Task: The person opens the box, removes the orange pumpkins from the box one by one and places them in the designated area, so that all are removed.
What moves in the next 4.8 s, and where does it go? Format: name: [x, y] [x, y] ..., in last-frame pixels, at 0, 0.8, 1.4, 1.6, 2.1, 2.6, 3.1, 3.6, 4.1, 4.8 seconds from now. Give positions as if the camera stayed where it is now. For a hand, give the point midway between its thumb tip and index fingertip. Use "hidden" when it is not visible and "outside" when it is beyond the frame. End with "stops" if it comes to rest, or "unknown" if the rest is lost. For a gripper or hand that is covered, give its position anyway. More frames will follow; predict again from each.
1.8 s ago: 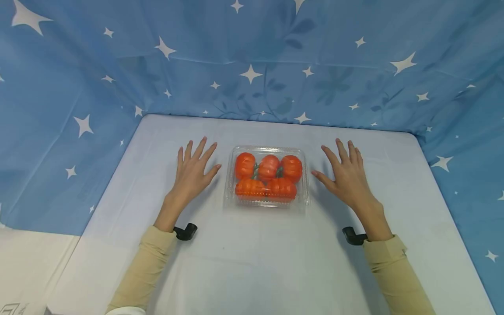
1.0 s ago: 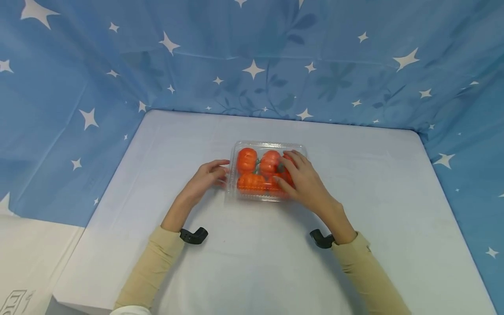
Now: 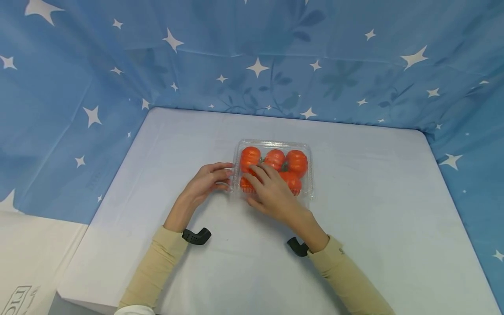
right hand: [248, 187] [249, 185] [249, 186] [249, 188] [251, 187] [267, 188] [289, 188] [301, 185] [306, 187] [316, 161]

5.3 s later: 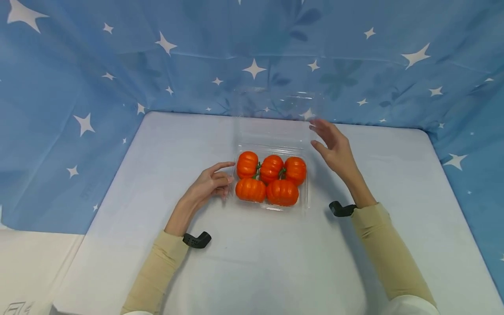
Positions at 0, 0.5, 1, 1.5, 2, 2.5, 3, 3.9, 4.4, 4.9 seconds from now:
clear plastic clamshell box: [273, 152] [272, 155] [268, 163] stops
small orange pumpkin: [295, 170] [295, 170] [295, 170] [295, 170] [295, 170] [291, 180] [292, 179] [308, 168] [321, 156] [321, 153]
right hand: [317, 131] [310, 134] [305, 142] [318, 144] [315, 154] [295, 176] [293, 176] [318, 168] [332, 155] [332, 154]

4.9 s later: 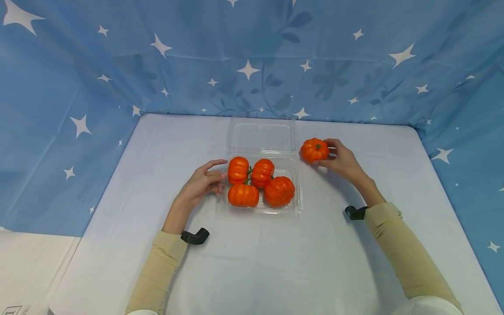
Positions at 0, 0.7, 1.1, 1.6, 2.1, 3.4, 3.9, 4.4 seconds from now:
small orange pumpkin: [279, 191] [279, 191] [279, 191] [279, 191] [278, 195] [285, 186] [310, 175] [334, 170]
right hand: [325, 152] [328, 152] [320, 157] [288, 172] [281, 185] [289, 190] [317, 181] [341, 175]

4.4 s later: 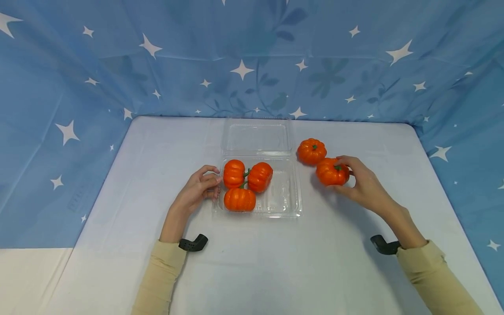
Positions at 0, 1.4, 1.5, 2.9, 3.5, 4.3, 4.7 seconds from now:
small orange pumpkin: [260, 177] [260, 177] [260, 177] [259, 179] [267, 185] [275, 181] [286, 174]
right hand: [339, 177] [338, 164] [334, 161] [258, 171] [271, 182] [283, 183] [296, 176]

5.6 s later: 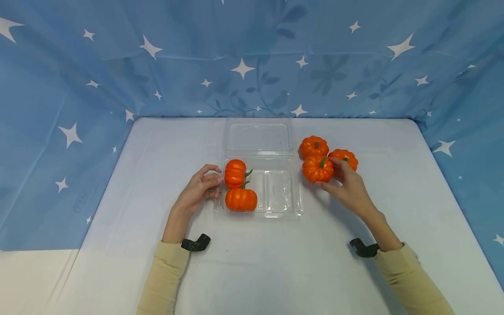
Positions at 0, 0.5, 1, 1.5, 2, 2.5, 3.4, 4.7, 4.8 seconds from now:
small orange pumpkin: [241, 199] [241, 199] [241, 199] [241, 199] [241, 199] [241, 200] [244, 199] [273, 193] [279, 191]
right hand: [329, 173] [323, 176] [322, 173] [308, 170] [269, 183] [253, 192] [249, 197] [281, 200] [288, 199]

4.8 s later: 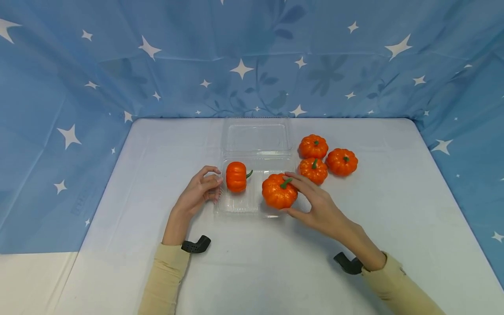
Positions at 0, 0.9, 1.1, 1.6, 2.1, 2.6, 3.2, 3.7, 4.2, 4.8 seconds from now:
small orange pumpkin: [280, 191] [334, 183] [340, 182] [343, 179] [339, 175] [334, 175] stops
right hand: [288, 198] [344, 192] [351, 191] [352, 184] [349, 179] [347, 177] [319, 165] [282, 162] [256, 167] [241, 173]

